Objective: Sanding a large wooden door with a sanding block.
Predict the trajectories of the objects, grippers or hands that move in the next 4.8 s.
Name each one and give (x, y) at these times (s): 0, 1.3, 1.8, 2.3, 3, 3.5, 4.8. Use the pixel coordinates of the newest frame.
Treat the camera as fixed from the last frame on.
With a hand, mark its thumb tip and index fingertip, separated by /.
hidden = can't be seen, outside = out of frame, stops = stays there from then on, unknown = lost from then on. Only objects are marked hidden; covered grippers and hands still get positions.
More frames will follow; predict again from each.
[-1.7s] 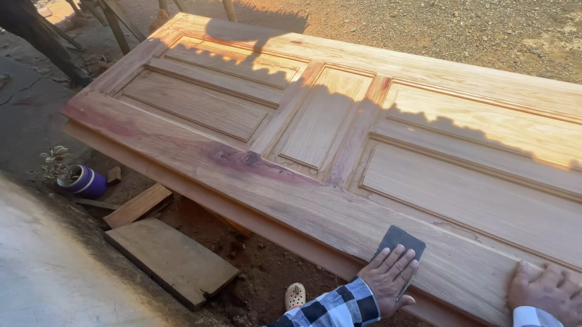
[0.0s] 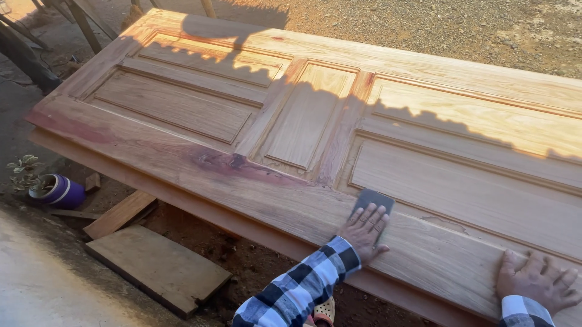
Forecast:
dark gray sanding block: (371, 211) (233, 193) (327, 200) (252, 178) (278, 180) (226, 157) (277, 202)
left hand: (386, 246)/(384, 215) (262, 207)/(244, 185) (347, 232)/(340, 201) (276, 195)/(264, 171) (286, 214)/(288, 183) (249, 173)/(239, 152) (280, 243)/(284, 207)

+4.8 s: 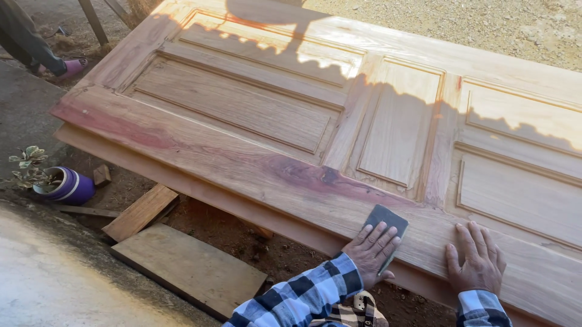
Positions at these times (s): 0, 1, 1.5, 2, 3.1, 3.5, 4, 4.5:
dark gray sanding block: (383, 230) (240, 167) (278, 165) (330, 176) (393, 207) (410, 207) (257, 164) (373, 229)
left hand: (393, 277)/(395, 237) (270, 181)/(256, 159) (308, 182)/(292, 159) (350, 200)/(342, 173) (416, 247)/(406, 210) (428, 244)/(423, 211) (288, 177)/(267, 157) (376, 275)/(382, 239)
right hand: (449, 246)/(460, 226) (449, 247)/(460, 226) (450, 245)/(461, 225) (451, 246)/(462, 225) (449, 246)/(469, 227) (451, 246)/(470, 227) (455, 250)/(473, 230) (459, 246)/(475, 228)

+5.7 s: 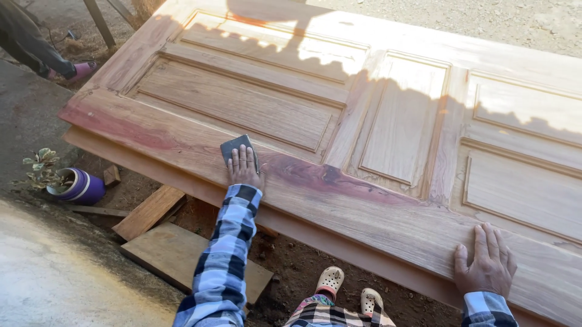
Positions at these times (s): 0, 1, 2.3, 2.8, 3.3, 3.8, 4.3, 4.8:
dark gray sanding block: (238, 154) (307, 195) (434, 108) (441, 81) (426, 158) (422, 212) (432, 180) (382, 174)
left hand: (266, 163)/(248, 146) (324, 227)/(317, 194) (450, 131)/(443, 108) (461, 98)/(450, 80) (437, 185)/(435, 159) (434, 254)/(433, 215) (433, 202)/(444, 184) (386, 199)/(391, 181)

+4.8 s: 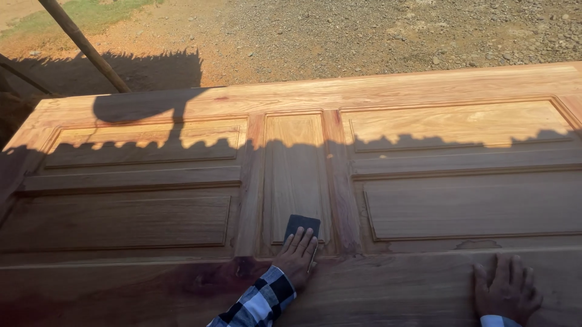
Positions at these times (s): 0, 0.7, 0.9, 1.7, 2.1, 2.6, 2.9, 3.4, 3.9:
dark gray sanding block: (302, 234) (307, 134) (308, 133) (286, 207) (280, 137) (284, 154) (291, 225) (302, 157) (301, 148)
left hand: (314, 260)/(313, 237) (317, 144)/(317, 131) (322, 144)/(319, 131) (299, 229)/(296, 208) (294, 149)/(291, 135) (303, 171)/(295, 152) (309, 254)/(303, 227) (318, 174)/(313, 156) (319, 166)/(312, 147)
right hand: (476, 264)/(500, 258) (488, 281)/(501, 266) (491, 282)/(512, 268) (483, 277)/(490, 268) (477, 276)/(486, 268) (485, 263)/(503, 254) (487, 267)/(503, 258) (485, 265)/(503, 255) (483, 272)/(501, 261)

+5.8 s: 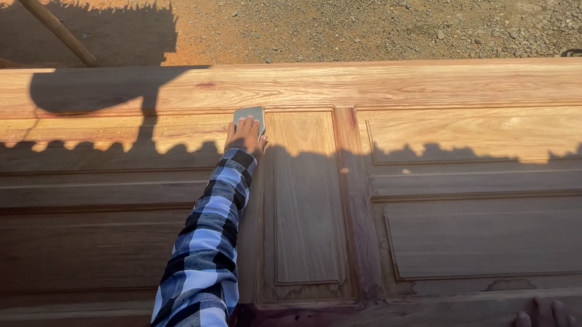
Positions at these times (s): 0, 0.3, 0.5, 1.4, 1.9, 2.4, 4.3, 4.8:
dark gray sanding block: (248, 123) (249, 104) (248, 114) (238, 298) (246, 244) outside (244, 126) (239, 225)
left hand: (265, 136)/(256, 120) (267, 117)/(258, 102) (268, 131)/(257, 113) outside/(247, 296) (267, 269)/(257, 241) outside (263, 141)/(250, 123) (261, 252)/(248, 222)
right hand: (511, 311)/(525, 305) (511, 311)/(525, 305) (509, 311)/(525, 304) (518, 311)/(531, 299) (523, 311)/(539, 303) (527, 308)/(542, 301) unknown

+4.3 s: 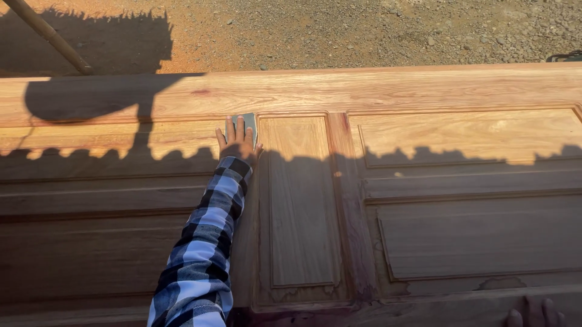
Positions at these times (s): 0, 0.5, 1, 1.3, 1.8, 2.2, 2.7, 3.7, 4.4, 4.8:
dark gray sanding block: (242, 130) (238, 223) (239, 119) (241, 120) (241, 240) (246, 292) (361, 287) (344, 243) (330, 115) (327, 134)
left hand: (260, 143)/(248, 126) (260, 249)/(247, 221) (259, 131)/(246, 116) (260, 131)/(247, 116) (261, 269)/(249, 239) outside/(254, 290) outside/(372, 288) (368, 273)/(356, 238) (355, 127)/(339, 111) (350, 147)/(336, 128)

